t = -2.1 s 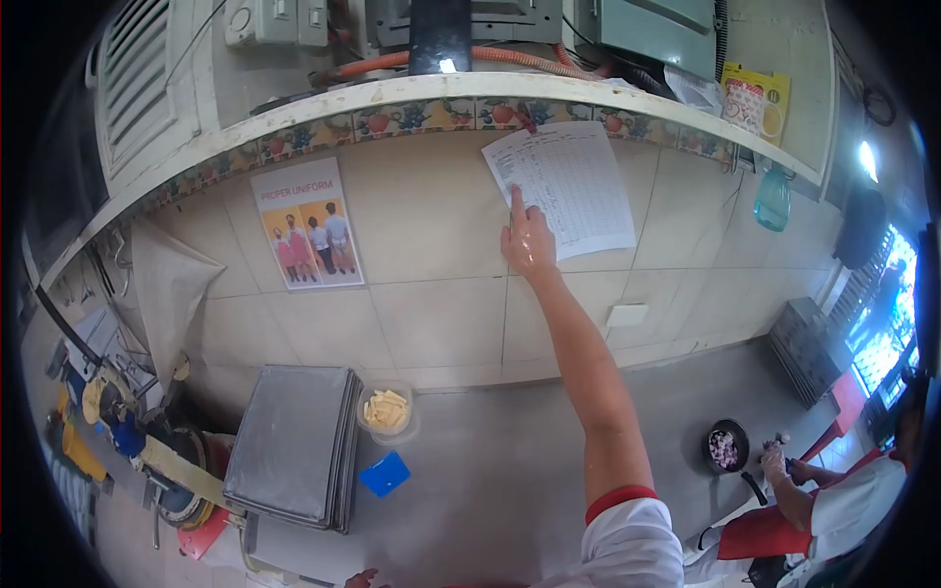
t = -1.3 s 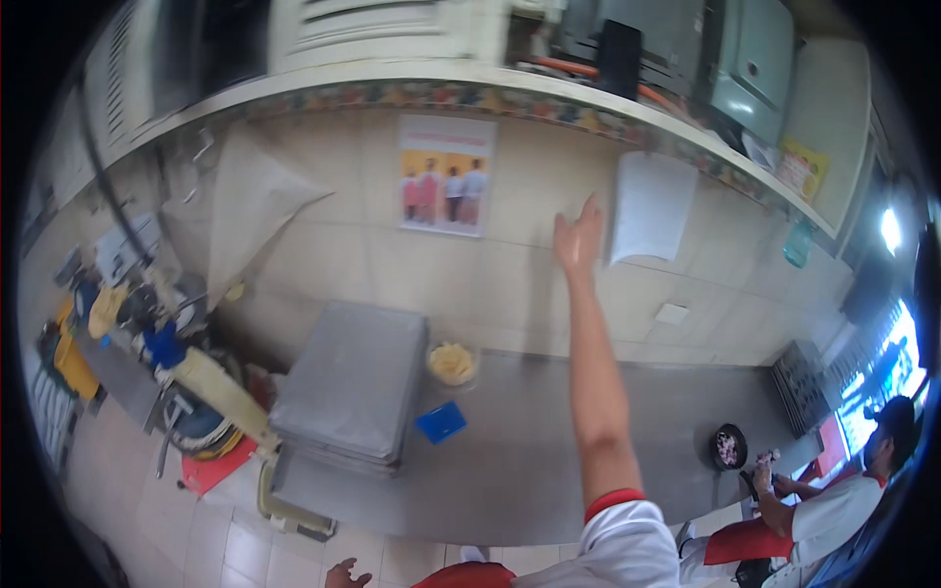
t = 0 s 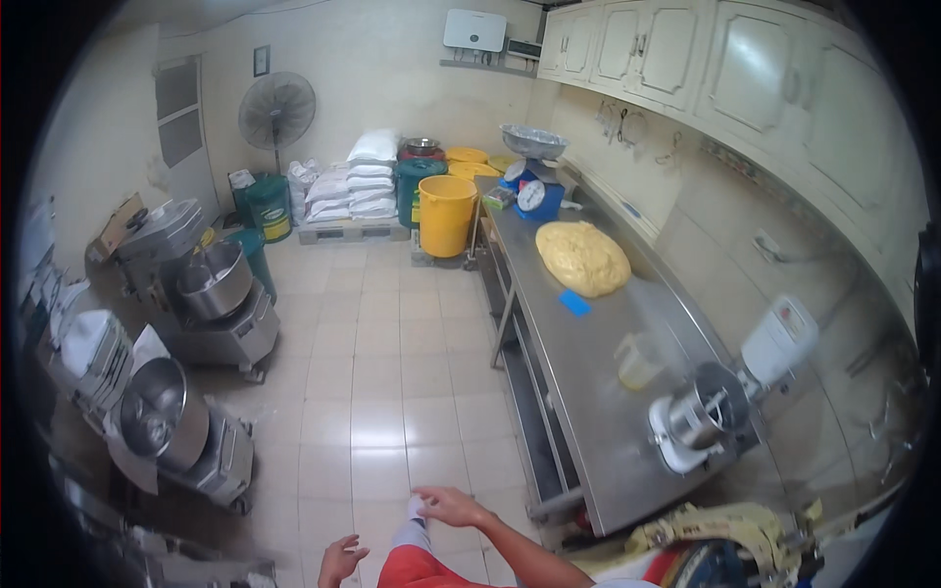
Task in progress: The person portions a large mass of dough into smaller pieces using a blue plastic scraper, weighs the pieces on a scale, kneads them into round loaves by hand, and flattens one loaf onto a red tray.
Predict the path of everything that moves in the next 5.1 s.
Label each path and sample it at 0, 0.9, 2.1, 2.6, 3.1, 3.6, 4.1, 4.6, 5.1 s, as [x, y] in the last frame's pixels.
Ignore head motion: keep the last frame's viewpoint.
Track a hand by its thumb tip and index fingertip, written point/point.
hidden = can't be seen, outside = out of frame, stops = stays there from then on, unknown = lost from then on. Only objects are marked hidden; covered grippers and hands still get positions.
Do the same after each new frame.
left hand: [369, 550]/[355, 536] [561, 257]/[553, 261] [449, 211]/[446, 215] [445, 208]/[442, 211] [444, 212]/[441, 214] [454, 211]/[453, 214] [465, 215]/[468, 219] [526, 240]/[523, 248] [570, 262]/[563, 266]
right hand: [419, 512]/[414, 490] [584, 266]/[573, 275] [498, 198]/[509, 196] [493, 201]/[504, 202] [489, 200]/[501, 199] [490, 215]/[497, 219] [501, 216]/[509, 219] [560, 262]/[558, 269] [587, 270]/[582, 275]

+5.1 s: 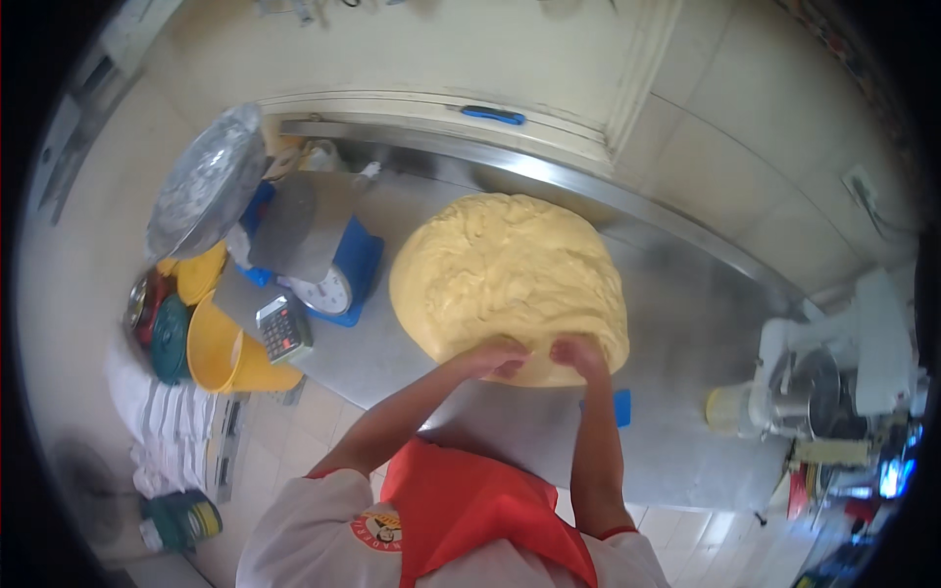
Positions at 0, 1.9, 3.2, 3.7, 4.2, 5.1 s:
blue plastic dough scraper: [619, 407] [518, 368] [460, 434] [458, 428] [465, 423] [426, 383]
large mass of yellow dough: [509, 288] [474, 300] stops
right hand: [560, 330]/[558, 343] [526, 380]/[542, 361] [469, 444]/[483, 431] [467, 439]/[478, 427] [475, 434]/[488, 419] [442, 394]/[446, 378]

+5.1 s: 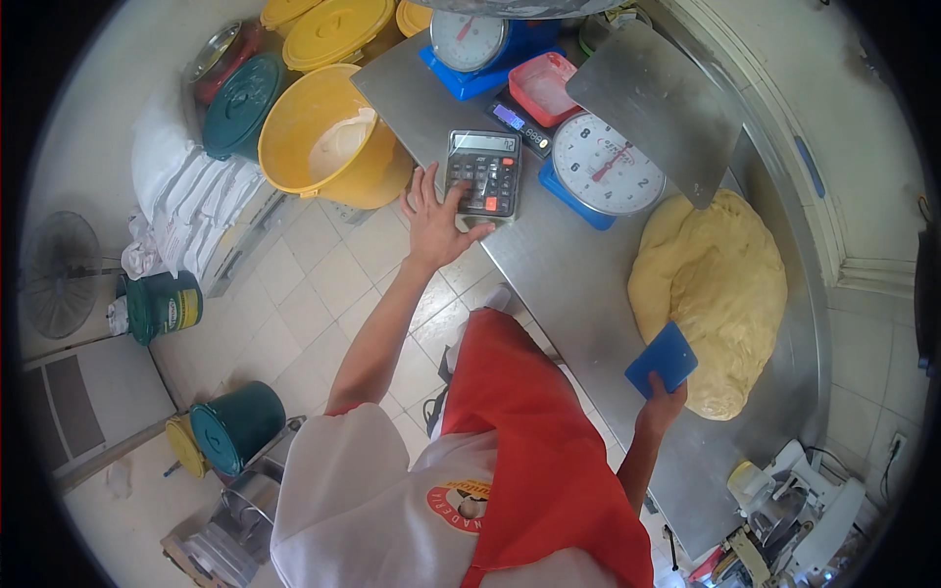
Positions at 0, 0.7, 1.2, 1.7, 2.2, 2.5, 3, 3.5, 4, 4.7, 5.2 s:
blue plastic dough scraper: [660, 362] [659, 360] [659, 371] [716, 259] [631, 256] [691, 267] [666, 260] [655, 280] [647, 348] [697, 368] [651, 446]
loaf-sized portion of yellow dough: hidden hidden hidden hidden hidden hidden hidden [617, 338] [614, 322] [729, 208] [673, 91]
left hand: [493, 228]/[468, 185] [516, 245]/[505, 209] [578, 311]/[577, 290] [686, 280]/[675, 231] [632, 334]/[637, 302] [682, 308]/[685, 269] [621, 342]/[618, 310] [633, 334]/[638, 300] [592, 359]/[621, 303] [751, 189]/[789, 130] [677, 69]/[698, 36]
right hand: [654, 373]/[665, 359] [650, 373]/[663, 360] [648, 381]/[658, 371] [721, 273]/[722, 269] [645, 268]/[647, 261] [705, 273]/[701, 270] [675, 267]/[673, 264] [659, 299]/[664, 299] [640, 351]/[650, 352] [698, 369]/[711, 352] [654, 447]/[665, 438]

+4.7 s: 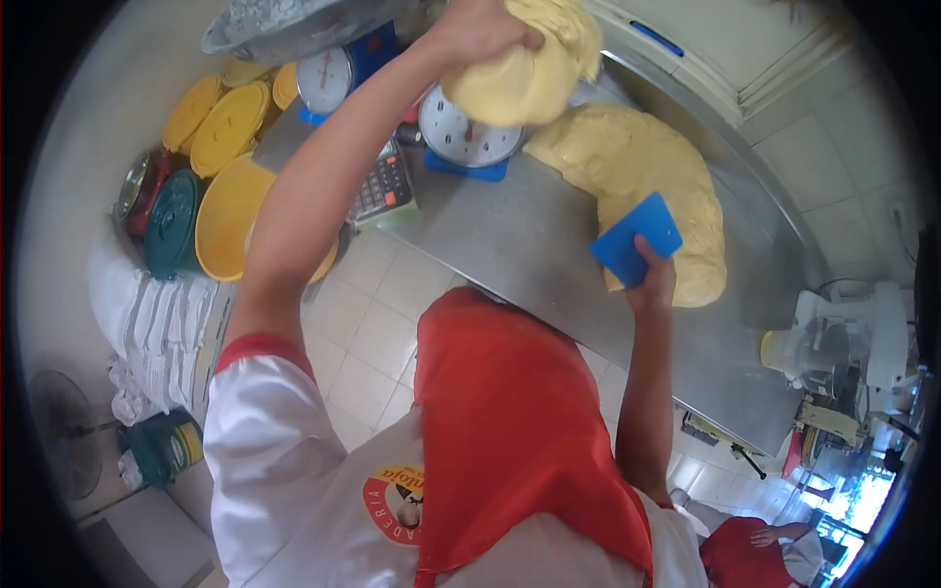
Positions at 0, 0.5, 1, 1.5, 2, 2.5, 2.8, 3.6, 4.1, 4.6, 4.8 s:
blue plastic dough scraper: [637, 240] [648, 346] [625, 323] [650, 295] [604, 263] [603, 283] [604, 277] [623, 326] [615, 315] [603, 288] [592, 262]
loaf-sized portion of yellow dough: [525, 62] [481, 36] stops
small scrap of yellow dough: hidden hidden hidden hidden [596, 285] [579, 284] [546, 174] [491, 81] [456, 31] stops
left hand: [541, 41]/outside [477, 19]/outside [472, 35]/[458, 7] [613, 280]/[605, 265] [585, 294]/[581, 288] [554, 288]/[553, 283] [535, 145]/[541, 140] outside outside [400, 61]/[380, 50] [399, 82]/[383, 75]
right hand: [635, 238]/[642, 220] [650, 344]/[657, 332] [627, 321]/[635, 312] [646, 304]/[657, 286] [615, 275]/[610, 268] [599, 286]/[607, 280] [595, 279]/[601, 272] [618, 326]/[625, 321] [611, 316]/[616, 311] [601, 290]/[611, 281] [588, 266]/[601, 256]

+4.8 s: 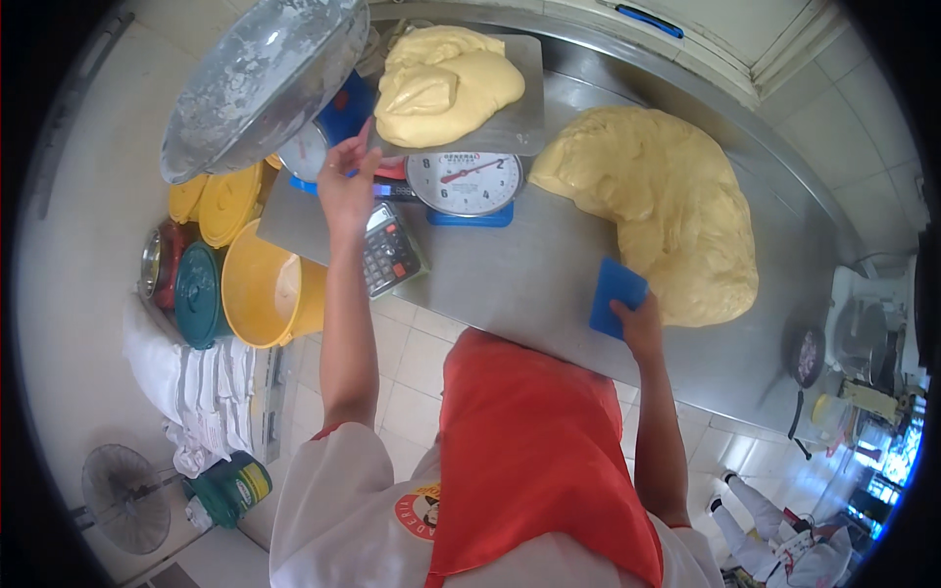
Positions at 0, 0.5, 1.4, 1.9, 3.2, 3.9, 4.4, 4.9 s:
blue plastic dough scraper: [617, 298] [598, 309] [616, 326] stops
loaf-sized portion of yellow dough: [447, 87] [447, 87] [483, 33] [686, 269] [737, 382] [744, 381] [740, 382] [750, 374]
left hand: [377, 152]/[359, 144] [371, 159]/[344, 142] outside [739, 228]/[731, 181] [745, 396]/[739, 377] [726, 414]/[745, 385] [740, 406]/[739, 393] [761, 381]/[751, 373]
right hand: [614, 303]/[627, 287] [595, 313]/[608, 294] [586, 114]/[615, 80] [729, 293]/[704, 252] [744, 388]/[733, 390] [752, 415]/[758, 399] [736, 393]/[739, 388] [752, 379]/[754, 370]

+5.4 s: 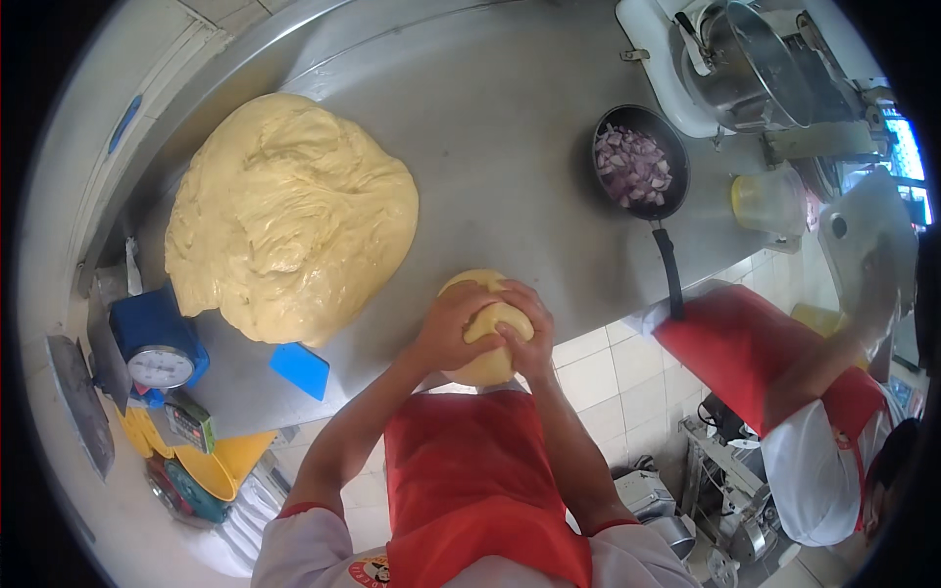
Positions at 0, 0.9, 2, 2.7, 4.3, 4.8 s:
blue plastic dough scraper: [300, 369] [300, 369] [300, 369] [300, 369] [314, 367] [180, 269]
large mass of yellow dough: [290, 219] [290, 219] [290, 219] [290, 219] [290, 219] [269, 224]
loaf-sized portion of yellow dough: [485, 326] [483, 312] [511, 333] [535, 47] stops
left hand: [506, 352]/[502, 302] [518, 285]/[511, 265] [557, 376]/[553, 317] [503, 14]/outside [227, 258]/[199, 248] [229, 284]/[226, 274]
right hand: [492, 329]/[505, 289] [533, 310]/[529, 289] [576, 260]/[539, 239] [508, 105]/[510, 102] [310, 385]/[316, 363] [172, 278]/[166, 270]

